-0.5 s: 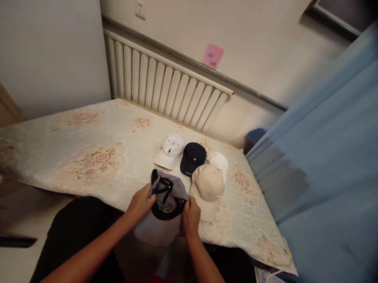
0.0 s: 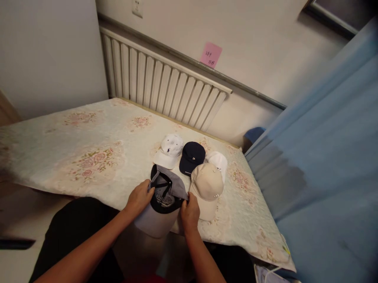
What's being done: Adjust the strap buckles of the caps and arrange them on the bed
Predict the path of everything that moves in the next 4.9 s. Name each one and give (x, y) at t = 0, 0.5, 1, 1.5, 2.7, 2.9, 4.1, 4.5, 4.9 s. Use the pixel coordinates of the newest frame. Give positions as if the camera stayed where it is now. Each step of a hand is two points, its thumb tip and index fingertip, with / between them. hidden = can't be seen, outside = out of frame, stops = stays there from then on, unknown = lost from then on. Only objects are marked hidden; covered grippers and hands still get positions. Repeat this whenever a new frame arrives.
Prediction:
left hand: (153, 187)/(151, 188) (153, 187)/(150, 190) (153, 185)/(151, 190) (171, 187)/(170, 189) (174, 191)/(174, 191) (173, 188)/(173, 191) (172, 190)/(170, 189) (174, 192)/(174, 189) (176, 192)/(176, 191)
right hand: (188, 200)/(187, 192) (183, 193)/(181, 189) (187, 192)/(184, 190) (183, 196)/(180, 194) (175, 194)/(172, 188) (175, 193)/(173, 188) (175, 196)/(173, 191) stops

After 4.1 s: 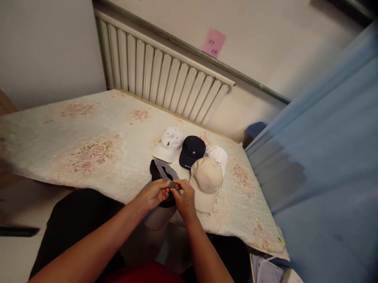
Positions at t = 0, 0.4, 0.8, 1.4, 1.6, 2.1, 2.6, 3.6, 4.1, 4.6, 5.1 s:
left hand: (171, 182)/(169, 182) (173, 185)/(173, 182) (175, 185)/(175, 184) (175, 186)/(172, 187) (176, 191)/(178, 183) (176, 193)/(177, 192) (177, 197)/(178, 195) (175, 187)/(177, 181) (173, 186)/(176, 182) (168, 181)/(175, 181) (168, 179)/(173, 181)
right hand: (174, 189)/(172, 184) (174, 189)/(172, 184) (174, 190)/(172, 184) (174, 189)/(175, 191) (176, 191)/(178, 193) (177, 193)/(180, 194) (179, 199)/(181, 198) (183, 190)/(184, 191) (179, 194)/(180, 195) (179, 194)/(180, 196) (175, 198)/(176, 199)

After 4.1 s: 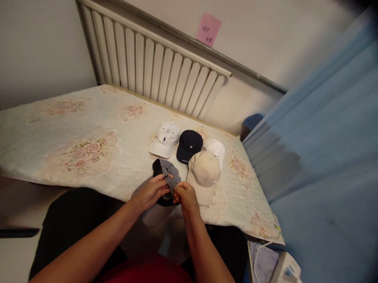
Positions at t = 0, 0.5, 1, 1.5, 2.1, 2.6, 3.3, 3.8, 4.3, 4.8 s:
left hand: (170, 181)/(173, 177) (165, 176)/(172, 176) (165, 175)/(170, 176) (170, 166)/(171, 169) (166, 166)/(171, 165) (165, 173)/(169, 168) (165, 175)/(167, 172) (177, 182)/(175, 182) (176, 180)/(169, 184) (175, 179)/(170, 185)
right hand: (176, 188)/(177, 189) (176, 189)/(177, 191) (173, 193)/(174, 193) (170, 194)/(170, 195) (171, 190)/(165, 183) (185, 185)/(182, 180) (183, 186)/(181, 183) (180, 186)/(179, 186) (180, 186)/(178, 187) (176, 188)/(176, 186)

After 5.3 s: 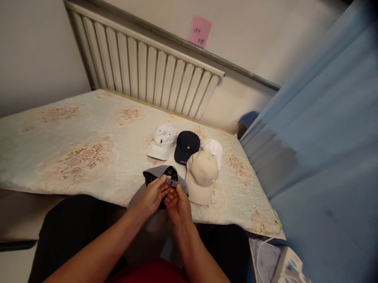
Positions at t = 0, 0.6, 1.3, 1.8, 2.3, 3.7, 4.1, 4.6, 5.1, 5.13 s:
left hand: (167, 177)/(168, 179) (161, 176)/(164, 174) (157, 176)/(161, 175) (172, 184)/(170, 187) (170, 184)/(167, 187) (174, 193)/(176, 192) (173, 190)/(171, 192) (173, 188)/(168, 193) (171, 191)/(164, 191) (170, 191)/(164, 191)
right hand: (177, 184)/(176, 187) (180, 185)/(178, 188) (182, 183)/(179, 184) (179, 184)/(174, 189) (172, 193)/(172, 189) (174, 190)/(176, 195) (177, 188)/(176, 194) (176, 189)/(176, 193) (173, 190)/(174, 193) (173, 190)/(174, 193)

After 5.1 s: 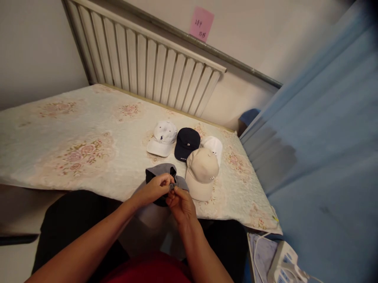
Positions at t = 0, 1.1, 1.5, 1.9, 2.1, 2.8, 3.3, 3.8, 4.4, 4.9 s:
left hand: (171, 187)/(165, 187) (172, 187)/(166, 187) (173, 186)/(167, 186) (171, 188)/(170, 186) (171, 188)/(170, 186) (173, 192)/(172, 191) (172, 197)/(171, 193) (172, 192)/(172, 189) (168, 186)/(168, 185) (162, 179)/(169, 180)
right hand: (174, 187)/(175, 189) (171, 188)/(172, 190) (171, 188)/(172, 191) (171, 192)/(172, 194) (173, 195)/(174, 197) (176, 192)/(172, 193) (179, 192)/(177, 195) (182, 190)/(181, 195) (177, 187)/(175, 188) (178, 187)/(177, 189)

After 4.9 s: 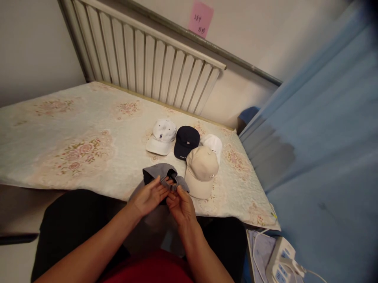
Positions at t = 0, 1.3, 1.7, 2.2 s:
gray baseball cap: (163, 189) (163, 189) (162, 184) (159, 174)
left hand: (162, 178)/(169, 179) (152, 175)/(159, 167) (145, 165)/(155, 161) (146, 154)/(157, 152)
right hand: (177, 185)/(177, 187) (185, 176)/(177, 172) (183, 170)/(175, 166) (175, 159)/(174, 156)

